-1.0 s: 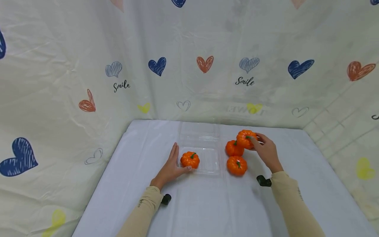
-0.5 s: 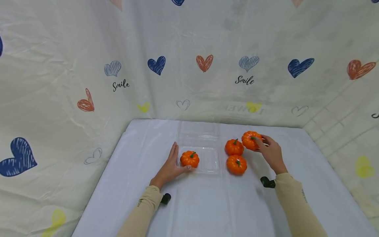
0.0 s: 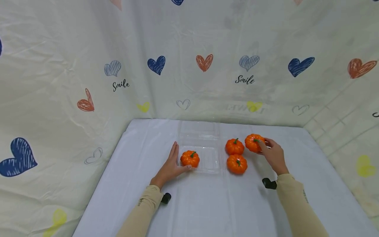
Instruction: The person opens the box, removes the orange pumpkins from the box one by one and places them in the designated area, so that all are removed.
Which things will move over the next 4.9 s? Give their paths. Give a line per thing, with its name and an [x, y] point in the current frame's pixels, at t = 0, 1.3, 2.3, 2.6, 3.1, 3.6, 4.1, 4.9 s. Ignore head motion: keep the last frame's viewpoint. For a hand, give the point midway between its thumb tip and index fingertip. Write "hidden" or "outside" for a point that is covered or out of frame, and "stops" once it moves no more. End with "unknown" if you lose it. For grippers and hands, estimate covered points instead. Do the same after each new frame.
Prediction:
right hand: [267, 139] [267, 146] [267, 135] [263, 133] [256, 131] [241, 131] [227, 136] [209, 144]

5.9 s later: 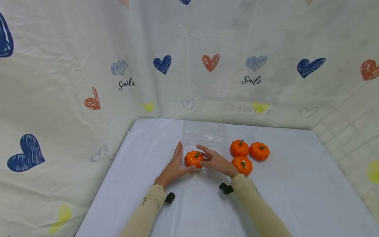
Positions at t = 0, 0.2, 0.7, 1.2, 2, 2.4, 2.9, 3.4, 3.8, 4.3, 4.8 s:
small orange pumpkin: [194, 159] [194, 159] [194, 159] [195, 159] [199, 153] [203, 151] [213, 149] [223, 148] [230, 148] [238, 149] [252, 151]
right hand: [202, 154] [202, 156] [201, 157] [201, 159] [206, 152] [210, 150] [221, 148] [231, 147] [239, 147] [247, 148] [262, 149]

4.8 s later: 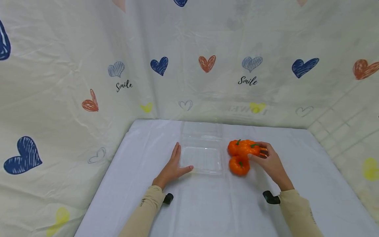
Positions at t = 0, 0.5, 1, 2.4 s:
small orange pumpkin: [249, 150] [256, 154] [260, 157] [261, 165]
right hand: [258, 148] [266, 152] [270, 156] [270, 164]

